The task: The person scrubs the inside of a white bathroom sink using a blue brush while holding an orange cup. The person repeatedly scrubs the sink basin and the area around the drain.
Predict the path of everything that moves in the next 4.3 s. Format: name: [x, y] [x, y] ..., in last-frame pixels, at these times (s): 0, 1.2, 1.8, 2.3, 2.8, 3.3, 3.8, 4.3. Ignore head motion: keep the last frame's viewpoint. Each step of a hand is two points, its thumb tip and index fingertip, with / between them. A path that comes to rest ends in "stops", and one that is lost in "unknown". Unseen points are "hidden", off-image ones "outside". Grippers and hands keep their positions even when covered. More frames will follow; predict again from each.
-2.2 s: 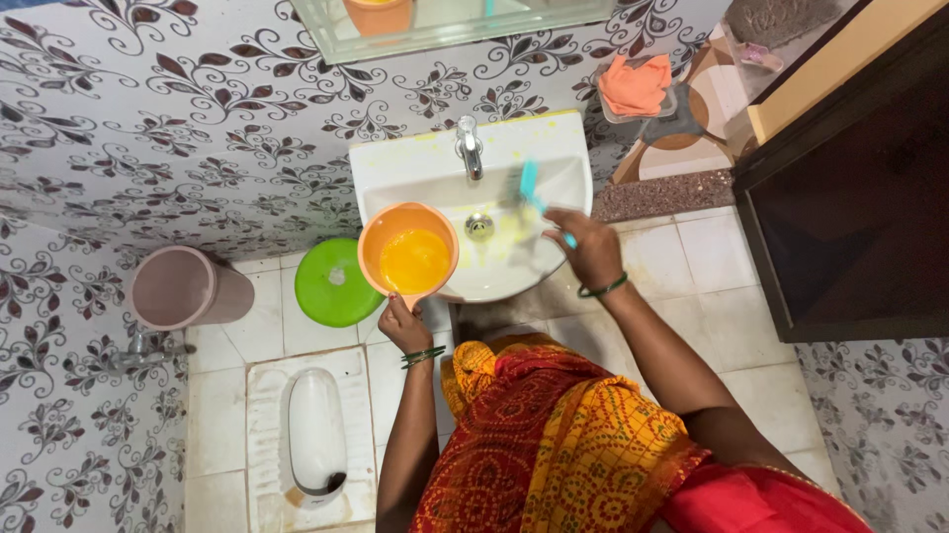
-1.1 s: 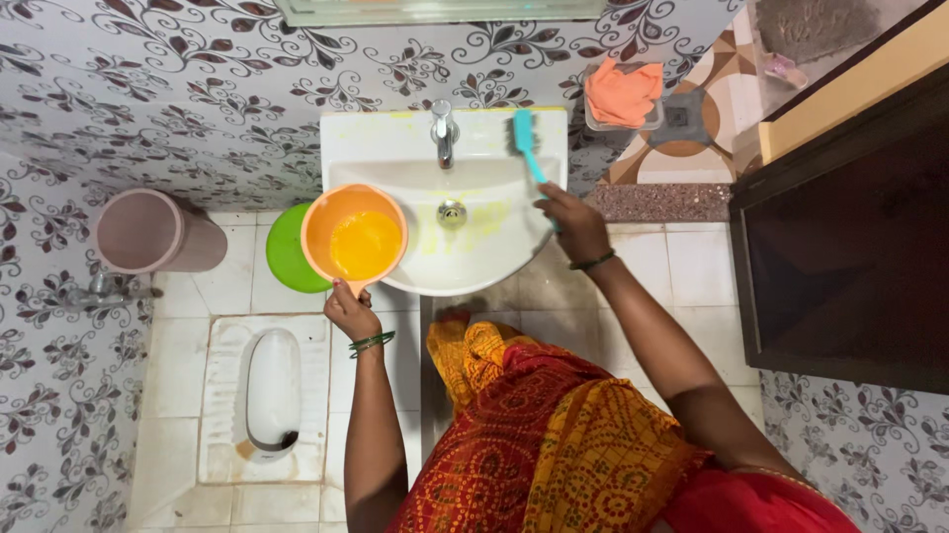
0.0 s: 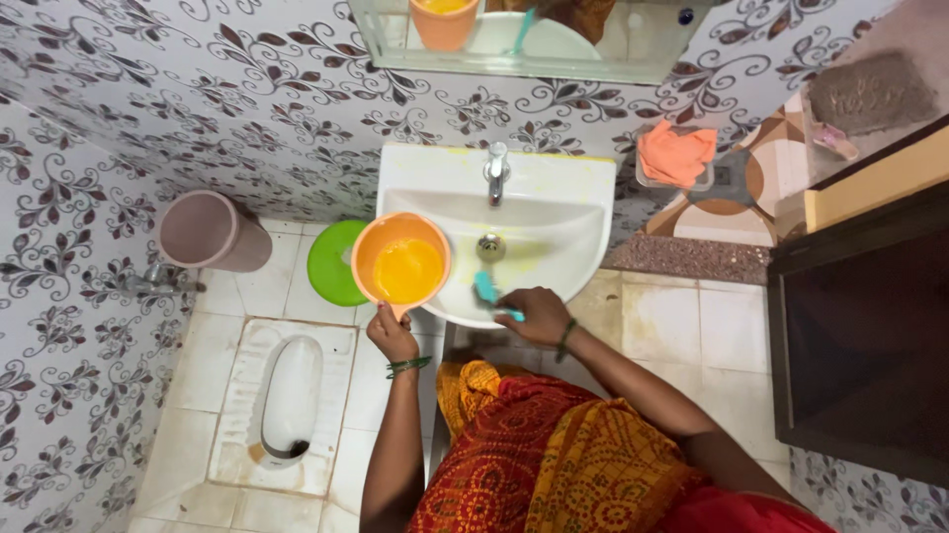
blue scrub brush: [495, 298] [493, 274] [508, 267] [499, 266] [494, 287] [488, 297] [485, 302] [490, 309]
right hand: [499, 315]/[500, 306] [470, 299]/[483, 300] [475, 300]/[488, 298] [478, 296]/[486, 290] [474, 311]/[485, 307] [469, 325]/[483, 317] [468, 331]/[484, 327] [473, 347]/[491, 339]

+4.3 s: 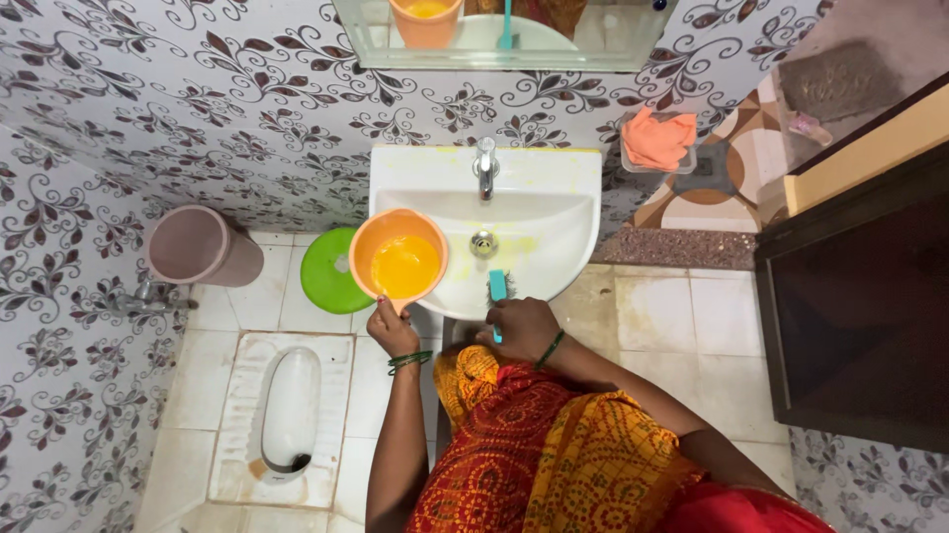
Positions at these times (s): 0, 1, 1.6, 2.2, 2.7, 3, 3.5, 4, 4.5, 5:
blue scrub brush: [498, 301] [469, 297] [469, 300] [473, 294] [482, 296] [497, 270] [489, 255] [482, 255] [474, 260] [465, 279]
right hand: [484, 339]/[501, 330] [457, 333]/[474, 321] [451, 334]/[467, 325] [451, 332]/[467, 321] [464, 335]/[480, 322] [465, 309]/[482, 300] [467, 289]/[480, 276] [465, 294]/[475, 280] [458, 292]/[470, 279] [457, 303]/[466, 290]

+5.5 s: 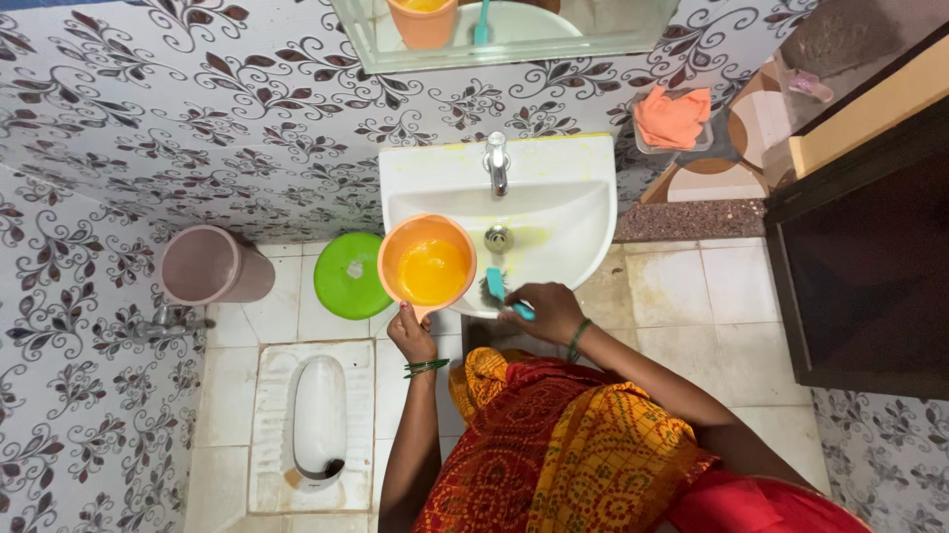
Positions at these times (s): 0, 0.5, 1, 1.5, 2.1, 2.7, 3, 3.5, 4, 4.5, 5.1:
blue scrub brush: [504, 293] [518, 293] [519, 290] [523, 284] [525, 286] [521, 288] [533, 255] [528, 245] [524, 252] [526, 265] [524, 253]
right hand: [505, 319]/[511, 310] [512, 326]/[526, 318] [513, 315]/[527, 309] [500, 321]/[515, 307] [506, 324]/[526, 310] [502, 330]/[520, 314] [488, 300]/[506, 284] [502, 274]/[518, 264] [502, 290]/[518, 278] [502, 304]/[517, 289] [496, 302]/[513, 284]

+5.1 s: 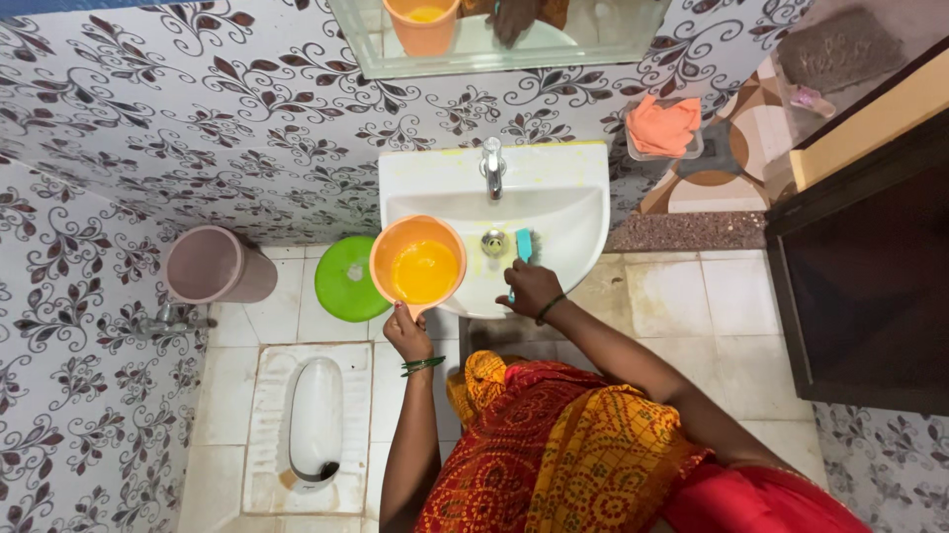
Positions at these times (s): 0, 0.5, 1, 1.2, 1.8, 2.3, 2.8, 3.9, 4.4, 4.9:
blue scrub brush: [522, 258] [517, 255] [507, 261] [497, 282] [487, 292] [490, 288] [501, 280] [500, 283] [510, 271] [504, 269]
right hand: [493, 305]/[510, 288] [494, 297]/[510, 283] [487, 296]/[503, 282] [483, 301]/[502, 290] [477, 318]/[494, 305] [477, 306]/[497, 298] [476, 309]/[496, 296] [474, 313]/[494, 301] [481, 307]/[499, 294] [477, 297]/[496, 287]

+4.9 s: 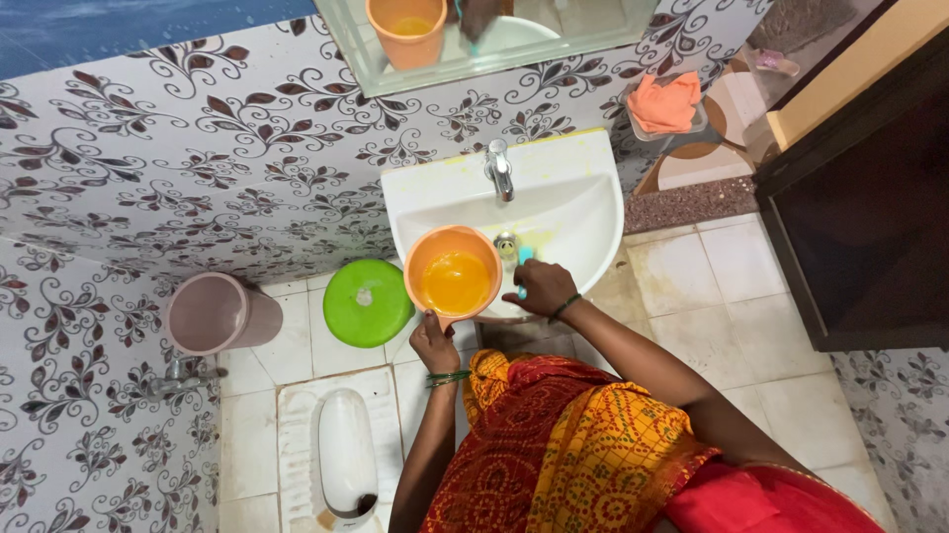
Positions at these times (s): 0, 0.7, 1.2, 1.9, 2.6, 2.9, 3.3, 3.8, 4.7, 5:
blue scrub brush: [525, 266] [514, 290] [510, 288] [528, 287] [546, 252] [558, 286] [569, 269] [566, 267] [545, 249] [540, 291]
right hand: [502, 298]/[519, 286] [508, 304]/[522, 298] [507, 303]/[521, 296] [518, 306]/[530, 294] [534, 292]/[543, 277] [554, 322]/[563, 306] [561, 314]/[568, 298] [559, 305]/[565, 288] [533, 293]/[542, 277] [540, 324]/[549, 308]

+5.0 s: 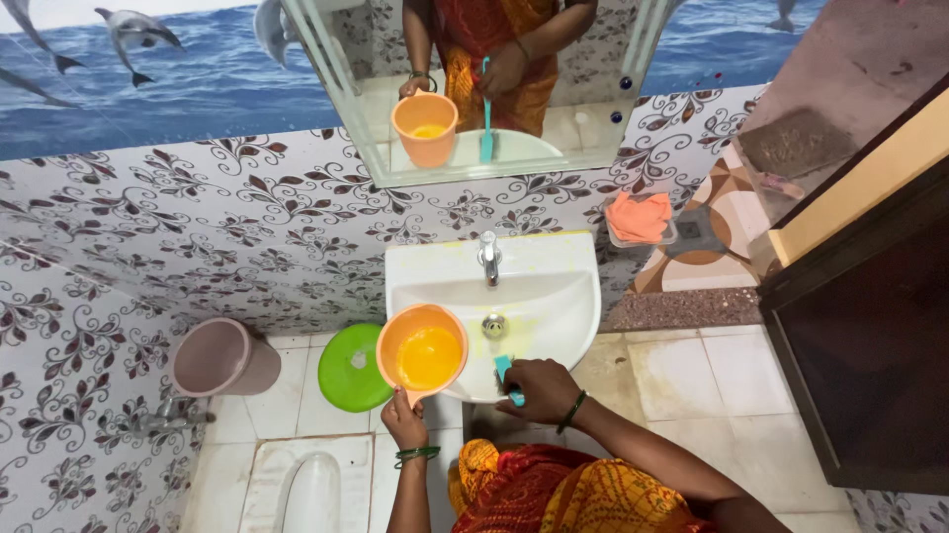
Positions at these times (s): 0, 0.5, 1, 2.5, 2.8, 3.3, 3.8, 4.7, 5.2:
blue scrub brush: [507, 376] [496, 377] [493, 371] [496, 357] [482, 359] [482, 372] [485, 379] [476, 367] [497, 368]
right hand: [503, 409]/[514, 394] [493, 406]/[505, 393] [489, 396]/[502, 386] [485, 383]/[496, 373] [479, 379]/[488, 367] [479, 386]/[490, 379] [486, 396]/[498, 390] [468, 392]/[479, 382] [488, 393]/[498, 381]

